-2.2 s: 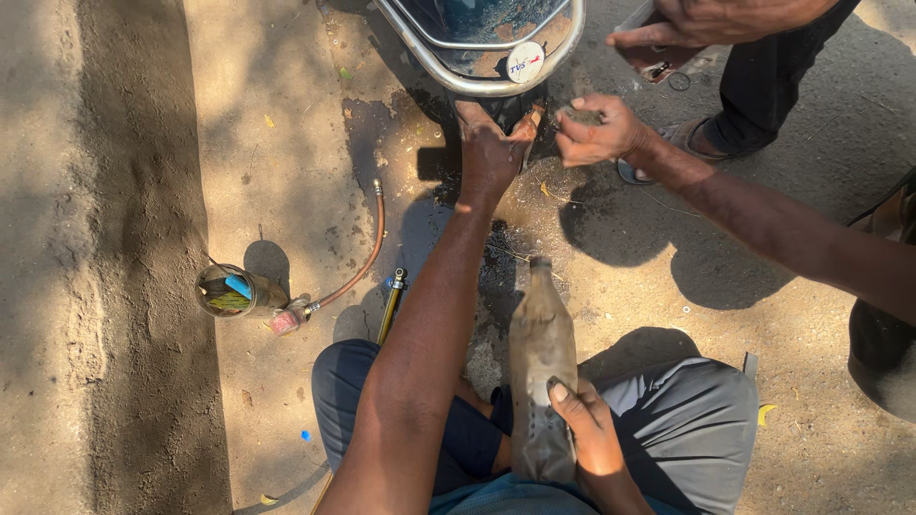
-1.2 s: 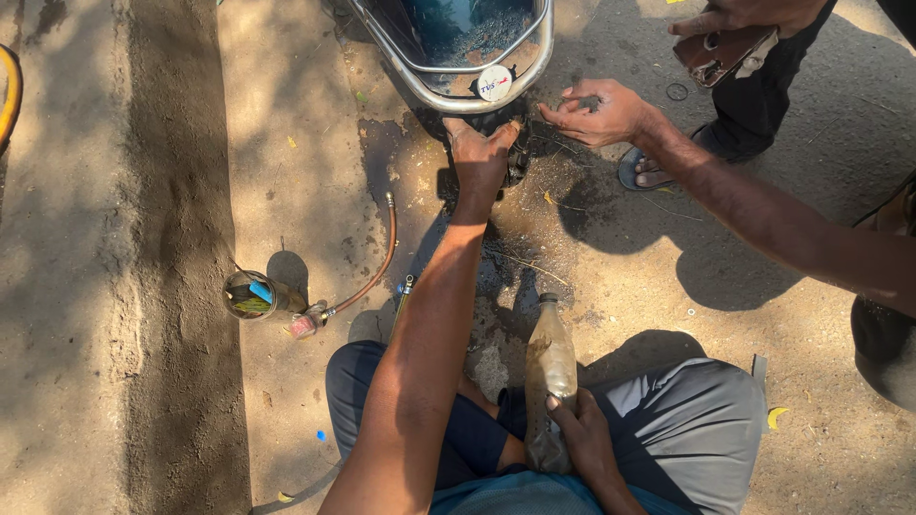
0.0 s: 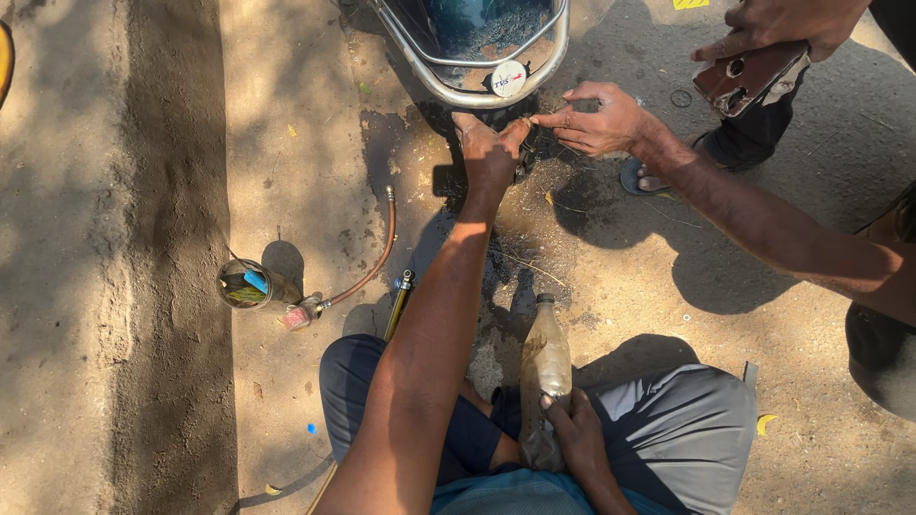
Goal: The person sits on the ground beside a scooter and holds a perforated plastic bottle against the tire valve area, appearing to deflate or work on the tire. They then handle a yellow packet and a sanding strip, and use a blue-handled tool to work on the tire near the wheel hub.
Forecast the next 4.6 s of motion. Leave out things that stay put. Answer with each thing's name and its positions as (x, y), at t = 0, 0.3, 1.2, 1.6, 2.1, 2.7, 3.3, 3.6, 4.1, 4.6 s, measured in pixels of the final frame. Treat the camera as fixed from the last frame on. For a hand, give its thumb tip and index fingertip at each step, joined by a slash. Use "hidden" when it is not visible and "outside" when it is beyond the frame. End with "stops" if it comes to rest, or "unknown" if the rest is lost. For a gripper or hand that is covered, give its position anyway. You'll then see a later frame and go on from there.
plastic bottle with black cap: (545, 382) (545, 380) (550, 344) (550, 317) stops
round metal tin: (248, 283) (248, 283) (248, 283) (248, 283) (259, 268) (400, 344) (507, 386) (494, 380) (496, 333) (497, 329)
blue-handled plug insertion tool: (253, 279) (253, 279) (253, 279) (253, 279) (253, 279) (413, 343) (515, 385) (578, 425) hidden hidden
yellow packet of tire repair strips: (245, 295) (245, 295) (245, 295) (245, 295) (298, 310) (387, 335) (496, 373) (486, 376) (487, 334) (488, 335)
left hand: (528, 119)/(472, 106) (529, 118)/(468, 105) (512, 241)/(496, 209) (339, 285)/(312, 268) (277, 284)/(267, 271) (391, 383)/(393, 372) (485, 419)/(490, 415) (484, 413)/(480, 411) (495, 370)/(498, 356) (478, 337)/(475, 308)
right hand: (546, 396)/(556, 394) (546, 396)/(557, 391) (559, 377)/(571, 343) (558, 335)/(582, 299) (567, 366)/(583, 348) (444, 369)/(445, 316) (574, 348)/(559, 349) (646, 358)/(622, 363) (612, 469)/(619, 450) (592, 475)/(608, 449)

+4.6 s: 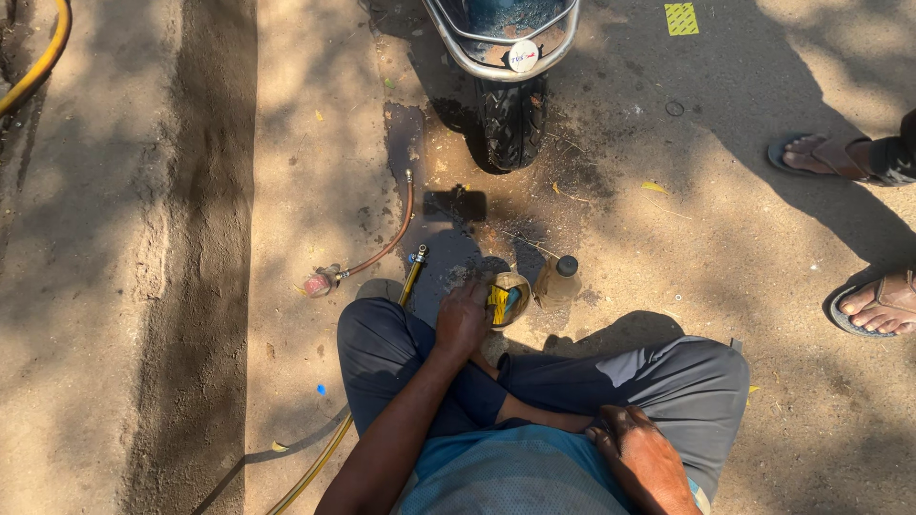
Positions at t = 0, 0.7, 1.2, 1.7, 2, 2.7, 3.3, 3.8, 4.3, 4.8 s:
yellow packet of tire repair strips: (498, 303) (503, 317) (511, 316) (508, 310) (508, 306) (553, 356) (564, 353) (574, 337) (576, 360) (595, 351)
left hand: (487, 309)/(486, 281) (497, 328)/(486, 313) (487, 322)/(494, 304) (494, 319)/(491, 311) (498, 314)/(493, 293) (517, 372)/(529, 358) (539, 360)/(554, 349) (561, 371)/(554, 357) (537, 363)/(529, 359) (574, 397)/(570, 387)
right hand: (592, 430)/(606, 411) (577, 417)/(595, 401) (575, 412)/(593, 398) (579, 409)/(594, 397) (583, 407)/(600, 392) (586, 345)/(594, 333) (589, 366)/(595, 358) (565, 368)/(561, 369) (580, 378)/(572, 375) (602, 369)/(602, 355)

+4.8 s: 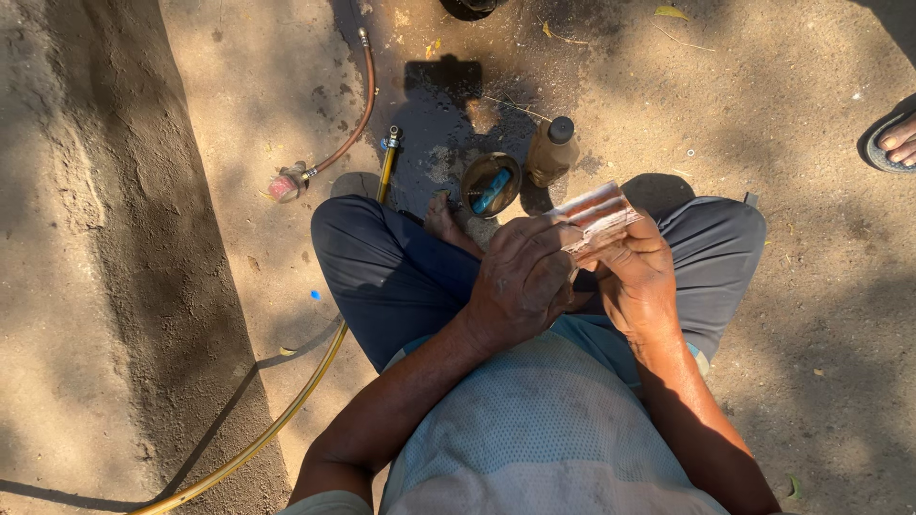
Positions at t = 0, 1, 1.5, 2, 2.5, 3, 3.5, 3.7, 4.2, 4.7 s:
yellow packet of tire repair strips: (594, 220) (582, 300) (619, 264) (593, 239) (582, 294) (560, 285) (570, 292) (558, 293) (523, 241) (520, 237)
left hand: (572, 272)/(566, 262) (594, 253)/(576, 275) (560, 199)/(589, 195) (573, 212)/(567, 212) (591, 235)/(584, 240) (577, 215)/(565, 238) (581, 217)/(574, 241) (571, 219)/(568, 242) (528, 194)/(513, 208) (511, 174)/(515, 195)
right hand: (602, 238)/(603, 223) (592, 272)/(577, 268) (681, 236)/(628, 212) (634, 222)/(648, 202) (585, 253)/(591, 247) (576, 241)/(577, 241) (586, 232)/(590, 248) (579, 236)/(588, 243) (539, 255)/(549, 253) (526, 240)/(540, 243)

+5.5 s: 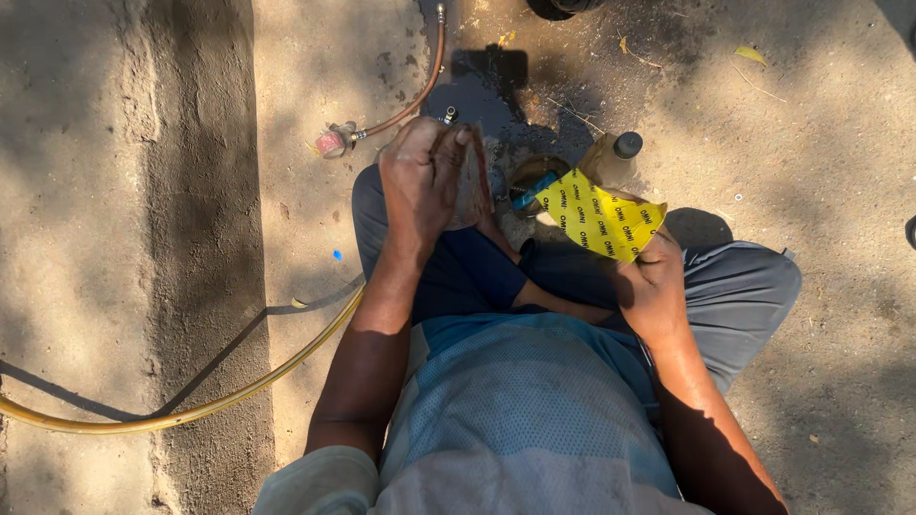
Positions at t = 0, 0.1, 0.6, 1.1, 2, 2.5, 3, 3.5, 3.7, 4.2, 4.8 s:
yellow packet of tire repair strips: (598, 217) (606, 215) (570, 245) (568, 181) (558, 201) (560, 190) (567, 194) (510, 212) (367, 166) (91, 198) (86, 203)
brown tire plug strip: hidden hidden hidden hidden (597, 165) (608, 164) (594, 170) (551, 202) (587, 197) (651, 179) (648, 275)
left hand: (462, 130)/(451, 145) (499, 130)/(480, 144) (563, 175)/(562, 175) (542, 158)/(536, 175) (502, 158)/(518, 159) (517, 231)/(516, 167) (489, 184)/(515, 177) (499, 185)/(484, 152) (359, 148)/(356, 140) (43, 192)/outside (428, 158)/(417, 129)
right hand: (604, 245)/(594, 232) (620, 253)/(612, 228) (581, 250)/(582, 261) (567, 237)/(565, 216) (612, 206)/(598, 204) (621, 206)/(591, 201) (616, 204)/(598, 202) (567, 235)/(554, 245) (609, 226)/(588, 238) (649, 196)/(646, 173) (689, 251)/(688, 265)

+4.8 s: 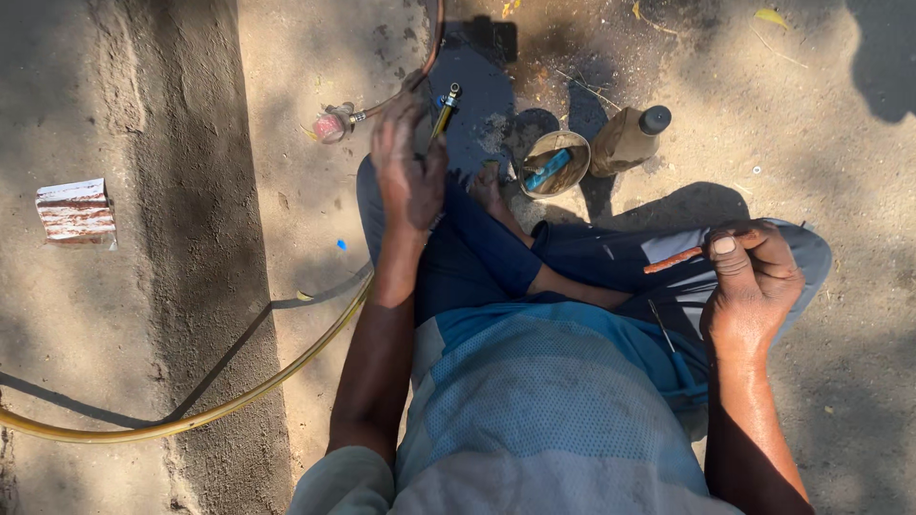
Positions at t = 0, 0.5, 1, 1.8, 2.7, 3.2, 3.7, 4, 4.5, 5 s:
blue-handled plug insertion tool: (678, 363) (678, 363) (692, 354) (570, 224) hidden hidden hidden hidden hidden (622, 296)
brown tire plug strip: (676, 259) (658, 325) (702, 298) (636, 245) hidden hidden hidden hidden hidden hidden
left hand: (437, 141)/(424, 110) (558, 165)/(552, 136) (632, 269)/(634, 231) (655, 264)/(643, 256) (608, 218)/(597, 229) unknown
right hand: (722, 234)/(719, 247) (701, 314)/(701, 305) (687, 315)/(690, 315) (635, 260)/(692, 188) (631, 243)/(633, 239) unknown

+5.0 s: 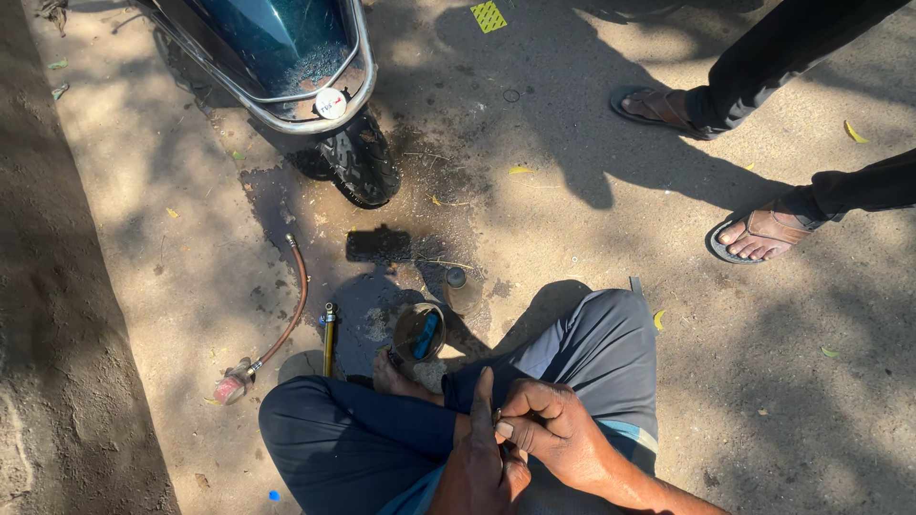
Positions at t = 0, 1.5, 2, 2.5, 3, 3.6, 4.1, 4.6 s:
blue-handled plug insertion tool: (498, 418) (546, 440) (554, 420) (561, 400) (467, 408) hidden hidden hidden
left hand: (513, 453)/(475, 375) (557, 464)/(536, 412) (548, 443)/(524, 418) (545, 432)/(527, 409) (532, 420)/(516, 396) (527, 407)/(514, 410) unknown
right hand: (500, 425)/(506, 428) (546, 435)/(556, 422) (538, 399)/(548, 404) (538, 416)/(546, 409) (521, 430)/(522, 414) (520, 387)/(515, 378) (505, 345)/(510, 344) (499, 377)/(509, 375)

